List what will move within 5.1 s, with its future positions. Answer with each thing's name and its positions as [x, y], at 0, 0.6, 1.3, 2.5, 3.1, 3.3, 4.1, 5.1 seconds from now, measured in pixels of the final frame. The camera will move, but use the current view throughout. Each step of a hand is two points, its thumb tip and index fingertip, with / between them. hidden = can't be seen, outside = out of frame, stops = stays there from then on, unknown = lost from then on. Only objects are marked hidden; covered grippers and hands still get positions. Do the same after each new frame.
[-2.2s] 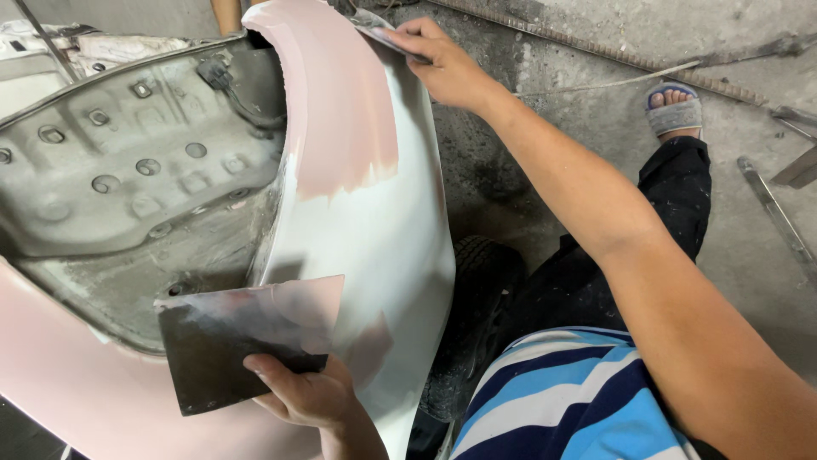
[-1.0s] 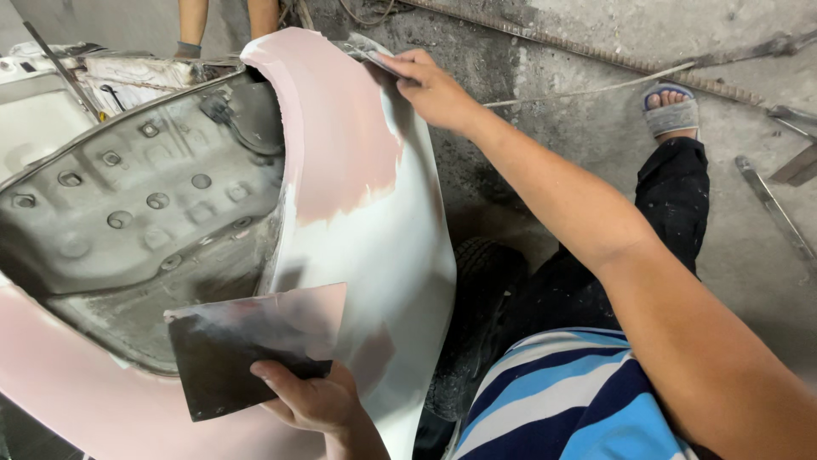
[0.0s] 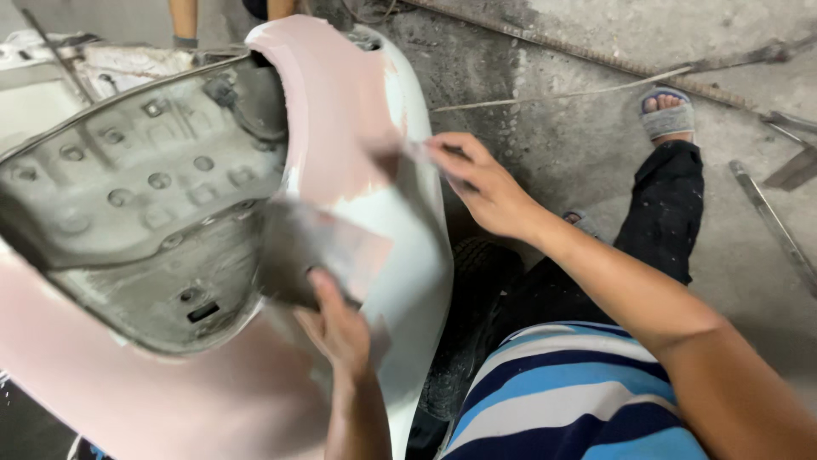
metal putty spreader with pink filler: [319, 253] [286, 275] [314, 299] [318, 306] [311, 312] [328, 311] [345, 296] [448, 260]
dark metal putty spreader with pink edge: [428, 156] [426, 89] [413, 167] [400, 159] [424, 166] [426, 77] [425, 202] [586, 235]
left hand: [315, 277]/[306, 259] [281, 296]/[265, 268] [308, 313]/[291, 278] [318, 316]/[304, 286] [319, 322]/[293, 296] [333, 319]/[312, 302] [350, 310]/[323, 295] [429, 258]/[451, 239]
right hand: [459, 184]/[424, 147] [435, 115]/[404, 85] [414, 190]/[396, 164] [406, 184]/[387, 148] [428, 188]/[409, 154] [438, 101]/[410, 69] [444, 221]/[413, 195] [584, 209]/[581, 198]

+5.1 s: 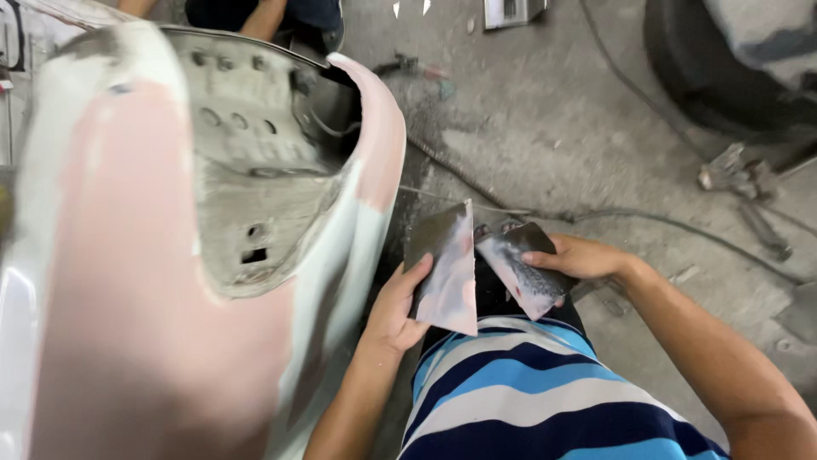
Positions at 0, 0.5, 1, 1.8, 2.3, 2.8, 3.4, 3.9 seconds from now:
metal putty spreader with pink filler: [444, 266] [411, 243] [454, 159] [517, 205] [500, 198] [478, 130] [462, 144] [485, 157]
dark metal putty spreader with pink edge: [525, 267] [653, 149] [605, 7] [413, 75] [441, 105] [455, 27] [384, 22] [448, 58]
left hand: [432, 261]/[445, 251] [405, 258]/[418, 248] [453, 166]/[449, 163] [516, 204]/[529, 206] [501, 200]/[515, 203] [472, 136]/[471, 135] [461, 149]/[457, 146] [487, 167]/[477, 165]
right hand: [531, 245]/[518, 245] [671, 146]/[618, 138] outside/[580, 8] [436, 81]/[401, 63] [468, 110]/[425, 95] [465, 20]/[463, 23] [399, 18]/[385, 38] [458, 68]/[442, 70]

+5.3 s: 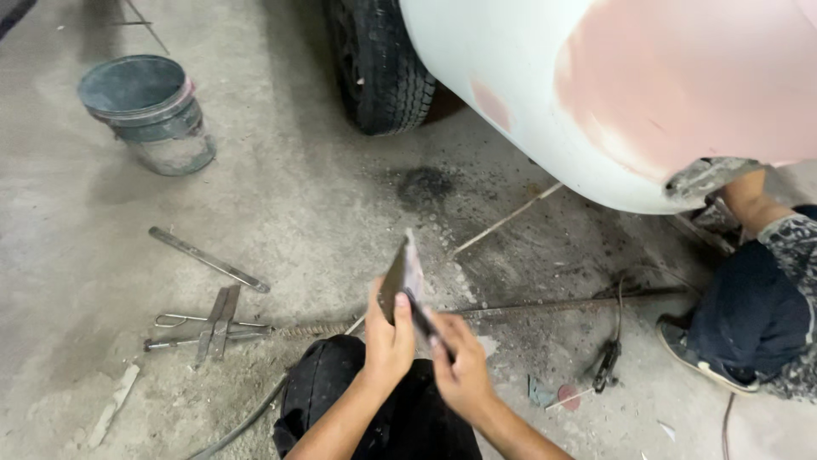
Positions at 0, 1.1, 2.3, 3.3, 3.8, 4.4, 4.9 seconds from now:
metal putty spreader with pink filler: [402, 279] [356, 282] [384, 303] [405, 299] [424, 314] [412, 284] [413, 285]
dark metal putty spreader with pink edge: [429, 326] [385, 328] [463, 324] [524, 313] [580, 240] [570, 212] [587, 219]
left hand: [396, 292]/[398, 271] [353, 299]/[359, 281] [371, 293]/[378, 287] [399, 286]/[399, 291] [425, 307]/[426, 311] [424, 308]/[426, 307] [422, 297]/[421, 301]
right hand: [431, 343]/[423, 315] [394, 347]/[384, 318] [461, 343]/[462, 321] [533, 320]/[536, 311] [565, 239]/[600, 229] [560, 211]/[591, 202] [570, 215]/[606, 210]

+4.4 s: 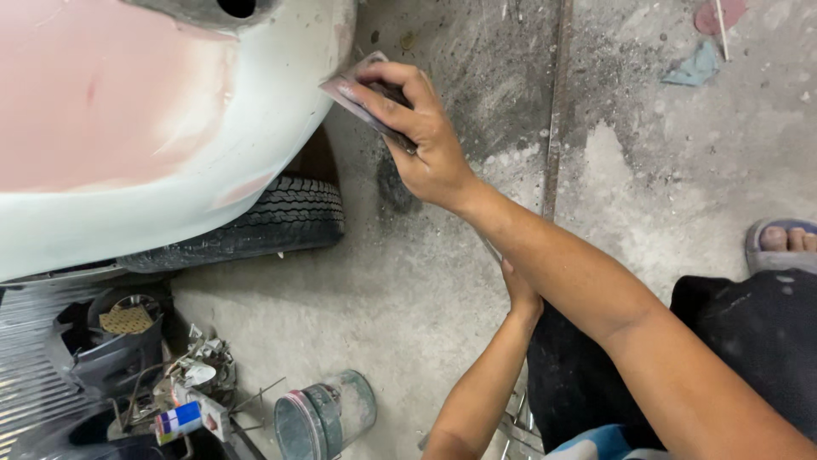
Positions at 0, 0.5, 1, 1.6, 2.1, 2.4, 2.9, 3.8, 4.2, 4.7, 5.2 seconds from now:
metal putty spreader with pink filler: [493, 249] [494, 247] [515, 225] [508, 241] [504, 253] [485, 255] [494, 250] [507, 251] stops
dark metal putty spreader with pink edge: [366, 102] [377, 72] [356, 100] [361, 95] [385, 62] [364, 79] [383, 68] [395, 51] [380, 94] [376, 76] [391, 112]
left hand: [525, 241]/[526, 231] [510, 242]/[518, 234] [531, 249]/[513, 232] [515, 247]/[515, 236] [503, 250]/[506, 241] stops
right hand: [372, 107]/[341, 81] [378, 91]/[354, 52] [345, 134]/[332, 97] [346, 116]/[324, 79] [379, 83]/[361, 48] [347, 109]/[332, 79] [387, 95]/[366, 58] [401, 73]/[379, 33] [391, 114]/[357, 82] [383, 97]/[349, 61] [402, 124]/[384, 88]

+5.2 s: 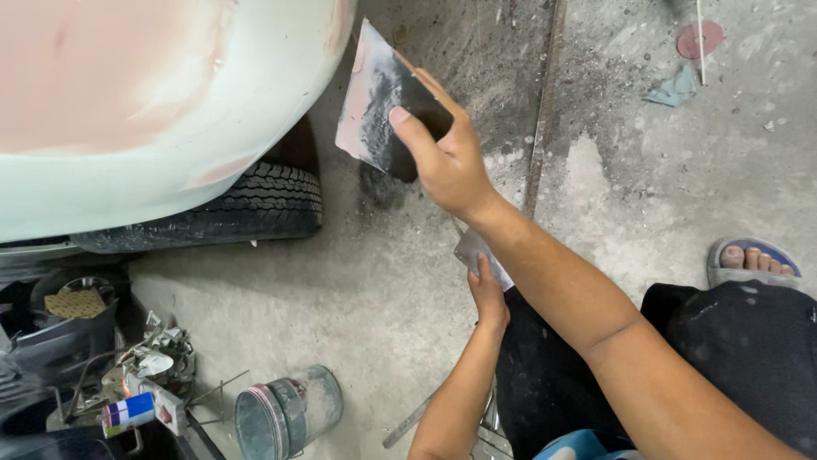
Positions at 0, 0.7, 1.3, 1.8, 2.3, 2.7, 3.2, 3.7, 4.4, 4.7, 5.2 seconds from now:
metal putty spreader with pink filler: [483, 258] [478, 262] [478, 261] [477, 261] [415, 256] [401, 276] [532, 245] [530, 225] [522, 226] stops
dark metal putty spreader with pink edge: [387, 105] [368, 92] [358, 111] [392, 119] [409, 273] [496, 226] [583, 253] [667, 103] [667, 125] [601, 165] [630, 148]
left hand: [480, 255]/[485, 245] [482, 251]/[487, 241] [496, 250]/[494, 242] [475, 250]/[483, 241] [407, 265]/[414, 250] [387, 285]/[395, 263] [525, 251]/[535, 239] [518, 237]/[535, 216] [508, 234]/[524, 216] stops
right hand: [397, 119]/[382, 79] [372, 109]/[356, 47] [366, 131]/[351, 67] [392, 149]/[378, 101] [450, 282]/[387, 290] [498, 225]/[476, 203] [583, 245]/[543, 228] [667, 76]/[653, 75] [675, 109]/[658, 106] [627, 138]/[585, 140] [631, 152]/[611, 142]

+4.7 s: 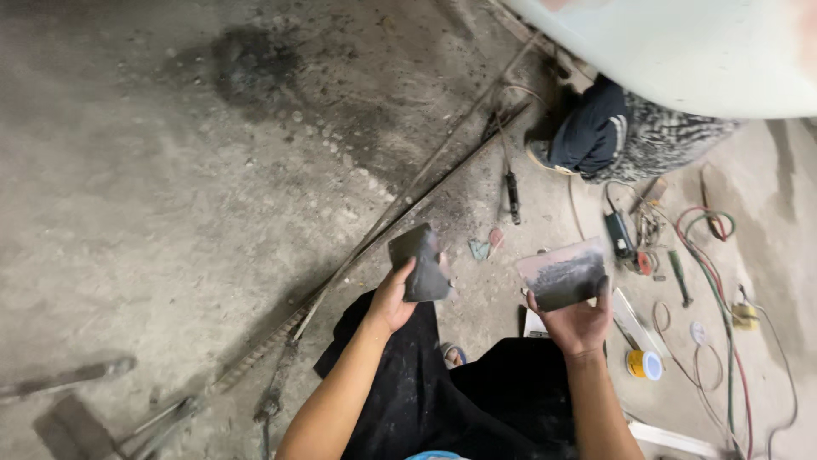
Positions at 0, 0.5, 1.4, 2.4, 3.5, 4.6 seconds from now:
metal putty spreader with pink filler: [421, 263] [408, 262] [418, 264] [490, 291] [442, 292] [399, 245]
dark metal putty spreader with pink edge: [563, 275] [583, 279] [588, 283] [527, 267] [513, 303] [573, 235]
left hand: [409, 260]/[422, 255] [400, 256]/[410, 252] [409, 258]/[422, 257] [498, 282]/[479, 295] [441, 270]/[442, 270] [391, 228]/[399, 228]
right hand: [600, 275]/[568, 257] [594, 282]/[566, 267] [592, 291]/[575, 276] [529, 297]/[539, 261] [518, 313]/[495, 292] [585, 243]/[567, 225]

